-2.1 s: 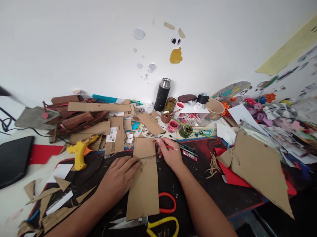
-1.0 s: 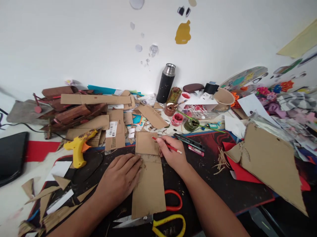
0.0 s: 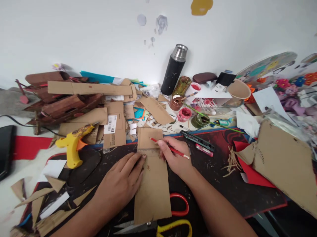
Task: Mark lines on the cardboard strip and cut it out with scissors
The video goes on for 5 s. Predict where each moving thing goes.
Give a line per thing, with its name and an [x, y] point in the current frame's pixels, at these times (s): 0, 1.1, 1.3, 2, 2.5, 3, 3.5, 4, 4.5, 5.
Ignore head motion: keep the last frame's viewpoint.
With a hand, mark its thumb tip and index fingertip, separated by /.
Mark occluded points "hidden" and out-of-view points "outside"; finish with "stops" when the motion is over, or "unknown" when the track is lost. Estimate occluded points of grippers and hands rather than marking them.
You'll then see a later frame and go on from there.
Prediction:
right hand: [158, 141]/[157, 149] [156, 139]/[156, 148] [156, 139]/[156, 147] [156, 141]/[155, 152] [154, 142]/[153, 154] [153, 143]/[153, 154] [154, 142]/[153, 154] [154, 142]/[152, 154] [154, 142]/[153, 154] [160, 138]/[157, 150]

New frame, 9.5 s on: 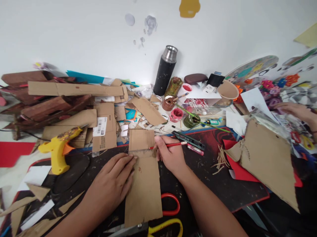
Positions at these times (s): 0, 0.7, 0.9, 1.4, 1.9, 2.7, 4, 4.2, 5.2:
red pencil: [168, 145] [168, 145] [168, 145] [168, 146] [168, 146] [168, 145] [168, 145] [168, 145] [159, 152]
right hand: [156, 136]/[154, 150] [156, 135]/[154, 150] [156, 135]/[154, 150] [155, 136]/[155, 150] [155, 136]/[155, 150] [155, 136]/[154, 149] [155, 136]/[155, 151] [155, 136]/[154, 150] [144, 146]/[145, 158]

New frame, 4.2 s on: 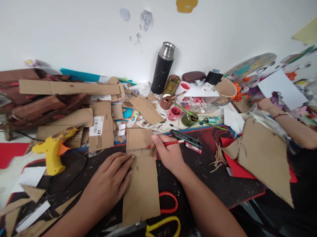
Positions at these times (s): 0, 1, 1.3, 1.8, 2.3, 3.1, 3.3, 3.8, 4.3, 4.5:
red pencil: [165, 144] [157, 151] [156, 150] [167, 141] [169, 140] [168, 140] [169, 139] [171, 137] [171, 138] [173, 136]
right hand: [152, 135]/[152, 149] [141, 145]/[143, 157] [141, 144]/[142, 156] [159, 131]/[154, 143] [160, 129]/[154, 141] [159, 128]/[154, 140] [161, 126]/[155, 139] [164, 125]/[159, 137] [164, 126]/[159, 136] [166, 124]/[161, 135]

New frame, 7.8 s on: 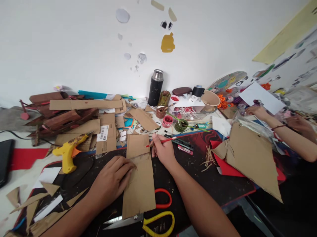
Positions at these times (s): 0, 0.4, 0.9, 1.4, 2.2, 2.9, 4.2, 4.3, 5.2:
red pencil: [161, 142] [161, 142] [161, 142] [164, 142] [167, 140] [165, 141] [160, 133] [159, 131] [161, 136]
clear plastic ruler: [141, 157] [142, 157] [141, 156] [142, 157] [146, 159] [145, 158] [142, 138] [143, 143] [144, 142]
left hand: [130, 168]/[135, 168] [130, 168]/[136, 167] [129, 166]/[133, 159] [130, 169]/[135, 163] [130, 172]/[140, 164] [126, 168]/[137, 161] [132, 152]/[136, 145] [136, 156]/[140, 149] [138, 157]/[142, 147]
right hand: [152, 133]/[151, 146] [151, 133]/[151, 145] [152, 133]/[151, 145] [155, 132]/[152, 144] [158, 129]/[155, 140] [157, 131]/[154, 142] [152, 123]/[150, 134] [151, 123]/[149, 134] [150, 129]/[150, 139]

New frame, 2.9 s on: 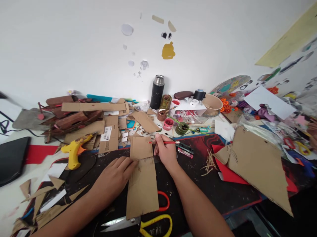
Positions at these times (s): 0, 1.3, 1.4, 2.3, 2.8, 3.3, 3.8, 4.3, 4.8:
red pencil: [164, 142] [160, 134] [159, 133] [160, 138] [160, 139] [160, 137] stops
clear plastic ruler: [145, 159] [142, 140] [143, 144] [144, 143] stops
left hand: [126, 168]/[137, 162] [133, 152]/[136, 146] [136, 156]/[140, 150] [138, 158]/[142, 148] stops
right hand: [156, 133]/[153, 144] [152, 125]/[150, 136] [151, 124]/[150, 136] [150, 130]/[150, 141] [149, 132]/[150, 143] [150, 129]/[152, 142] [150, 129]/[151, 142] [150, 128]/[148, 139] [150, 127]/[148, 139]

